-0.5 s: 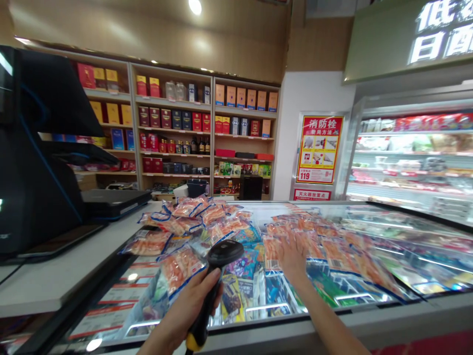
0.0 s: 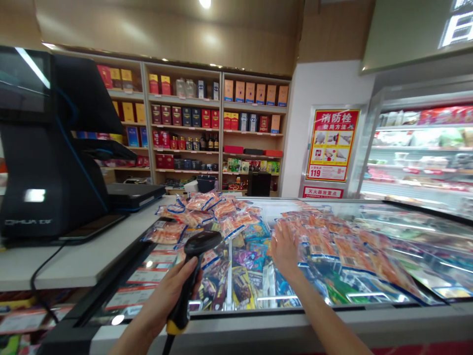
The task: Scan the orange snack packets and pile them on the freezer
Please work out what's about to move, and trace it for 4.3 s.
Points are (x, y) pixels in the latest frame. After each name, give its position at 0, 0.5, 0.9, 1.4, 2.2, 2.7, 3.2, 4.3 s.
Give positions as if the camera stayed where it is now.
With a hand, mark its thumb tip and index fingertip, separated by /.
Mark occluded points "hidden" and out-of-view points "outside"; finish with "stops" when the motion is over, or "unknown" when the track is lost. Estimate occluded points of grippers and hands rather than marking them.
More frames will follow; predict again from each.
black and yellow barcode scanner: (194, 266) (146, 281) (144, 282) (197, 272) (239, 263) (256, 263) (237, 259) (202, 261)
orange snack packet with blue edges: (287, 248) (287, 248) (287, 248) (287, 248) (287, 248) (318, 247) (334, 271) (329, 269)
orange snack packet with blue edges: (202, 259) (187, 262) (189, 260) (245, 235) (279, 237) (290, 246) stops
left hand: (200, 259)/(201, 271) (156, 274)/(157, 285) (153, 274)/(156, 287) (202, 268)/(204, 284) (245, 258)/(247, 275) (262, 257)/(263, 273) (243, 254)/(244, 270) (208, 252)/(211, 269)
right hand: (275, 237)/(274, 225) (212, 247)/(214, 238) (212, 248)/(210, 251) (258, 233)/(257, 236) (291, 238)/(290, 240) (334, 249)/(333, 251) (306, 241)/(307, 234) (255, 228)/(256, 227)

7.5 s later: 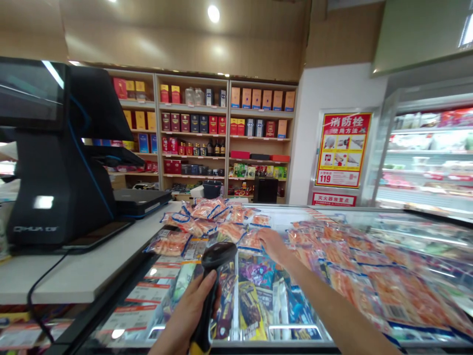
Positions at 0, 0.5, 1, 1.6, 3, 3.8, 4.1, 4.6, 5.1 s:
black and yellow barcode scanner: (211, 279) (212, 282) (215, 284) (232, 302) (221, 292) (169, 287) (170, 289) (174, 286) (185, 283)
orange snack packet with blue edges: (253, 240) (253, 257) (256, 253) (281, 235) (309, 271) (313, 277) stops
orange snack packet with blue edges: (231, 232) (231, 232) (231, 232) (231, 232) (231, 232) (227, 234) (228, 238) (223, 243) (231, 262)
left hand: (216, 270)/(219, 290) (218, 272)/(222, 293) (223, 276)/(226, 296) (239, 298)/(237, 317) (227, 287)/(229, 305) (176, 282)/(177, 301) (175, 281)/(179, 298) (181, 280)/(183, 297) (192, 275)/(196, 293)
right hand: (262, 239)/(257, 242) (254, 247)/(250, 241) (268, 242)/(267, 240) (293, 231)/(295, 226) (307, 260)/(303, 247) (232, 245)/(233, 231) (244, 253)/(238, 247) (232, 241)/(230, 239) (237, 255)/(242, 255)

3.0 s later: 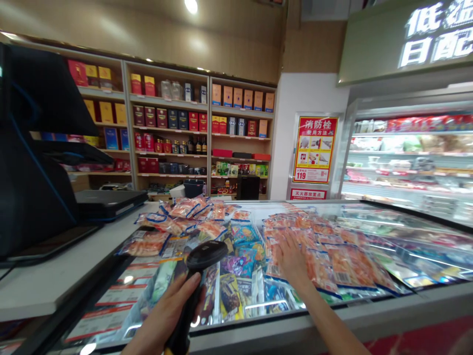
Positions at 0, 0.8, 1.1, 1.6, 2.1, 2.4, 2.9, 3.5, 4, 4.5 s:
black and yellow barcode scanner: (197, 280) (144, 283) (145, 284) (150, 281) (161, 276) (179, 269) (201, 255) (227, 240) (227, 237) (233, 245)
orange snack packet with blue edges: (211, 230) (206, 230) (207, 233) (202, 238) (209, 254) (227, 233) (238, 226) (302, 217) hidden hidden
left hand: (202, 274)/(205, 290) (151, 277)/(153, 295) (151, 275)/(155, 292) (156, 274)/(160, 290) (168, 268)/(172, 284) (185, 261)/(191, 278) (207, 248)/(209, 263) (232, 230)/(235, 245) (223, 231)/(224, 228) (174, 253)/(165, 250)
right hand: (278, 246)/(275, 236) (211, 240)/(213, 227) (223, 247)/(218, 242) (211, 237)/(209, 235) (217, 249)/(221, 249) (236, 230)/(236, 232) (248, 225)/(247, 227) (310, 216)/(311, 210) (229, 231)/(224, 230) (232, 234)/(227, 245)

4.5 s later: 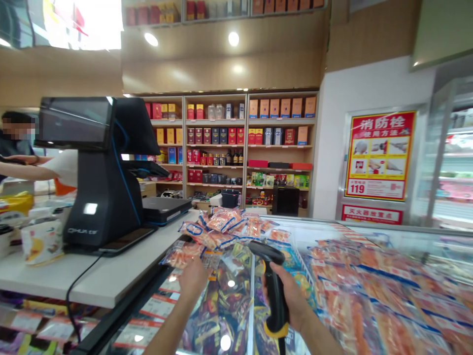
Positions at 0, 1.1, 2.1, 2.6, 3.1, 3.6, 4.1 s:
black and yellow barcode scanner: (273, 279) (287, 275) (386, 297) (299, 294) (281, 294) (285, 296) (309, 284)
snack packet with orange edges: (209, 262) (242, 258) (332, 271) stops
orange snack packet with blue edges: (183, 254) (183, 254) (183, 254) (187, 262) (192, 266) (231, 268) (250, 260)
left hand: (209, 269)/(201, 263) (238, 268)/(240, 264) (304, 266)/(298, 249) (185, 264)/(176, 258) (184, 263)/(185, 267) (217, 260)/(224, 249) (238, 243)/(238, 242)
right hand: (272, 263)/(265, 277) (287, 258)/(278, 270) (380, 276)/(374, 292) (296, 275)/(290, 289) (277, 275)/(273, 293) (280, 272)/(276, 294) (305, 264)/(300, 281)

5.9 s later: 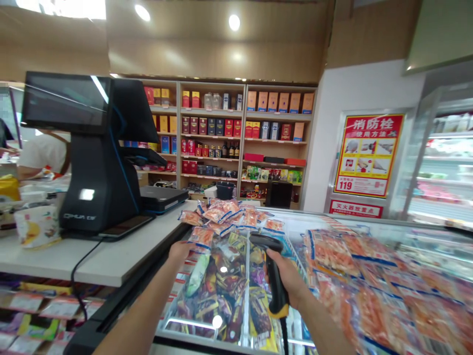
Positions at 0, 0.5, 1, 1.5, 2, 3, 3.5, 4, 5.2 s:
black and yellow barcode scanner: (273, 267) (260, 275) (262, 279) (267, 271) (287, 252) (281, 253) (264, 262) (256, 265) (287, 252)
orange snack packet with blue edges: hidden (220, 249) (227, 247) (231, 260) (226, 314) stops
orange snack packet with blue edges: hidden hidden hidden hidden hidden (222, 226) (217, 236) (206, 244) (218, 257)
right hand: (269, 250)/(267, 265) (258, 255)/(251, 270) (259, 256)/(250, 269) (263, 250)/(259, 265) (283, 237)/(281, 248) (279, 240)/(276, 250) (265, 246)/(258, 257) (254, 247)/(247, 262) (282, 238)/(282, 251)

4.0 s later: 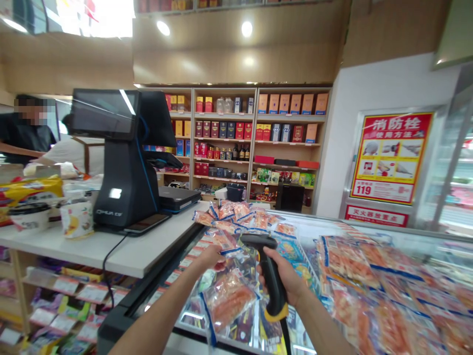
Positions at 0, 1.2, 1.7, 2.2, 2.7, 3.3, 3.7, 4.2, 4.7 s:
black and yellow barcode scanner: (268, 267) (299, 257) (293, 258) (288, 258) (283, 261) (282, 266) stops
orange snack packet with blue edges: (220, 244) (234, 256) (221, 259) stops
orange snack packet with blue edges: hidden (230, 230) (228, 230) (233, 233) (237, 240) (248, 233) (248, 237) (250, 242) (250, 244)
left hand: (228, 258)/(228, 260) (211, 259)/(204, 272) (229, 241)/(230, 233) (234, 249)/(230, 247) (229, 241)/(227, 242) (240, 244)/(239, 236) (240, 240)/(238, 237) (242, 241)/(240, 239) (245, 245)/(244, 243)
right hand: (266, 249)/(259, 263) (294, 242)/(294, 255) (288, 244)/(288, 258) (284, 246)/(283, 260) (282, 246)/(277, 259) (279, 248)/(270, 258) (279, 247)/(273, 261) stops

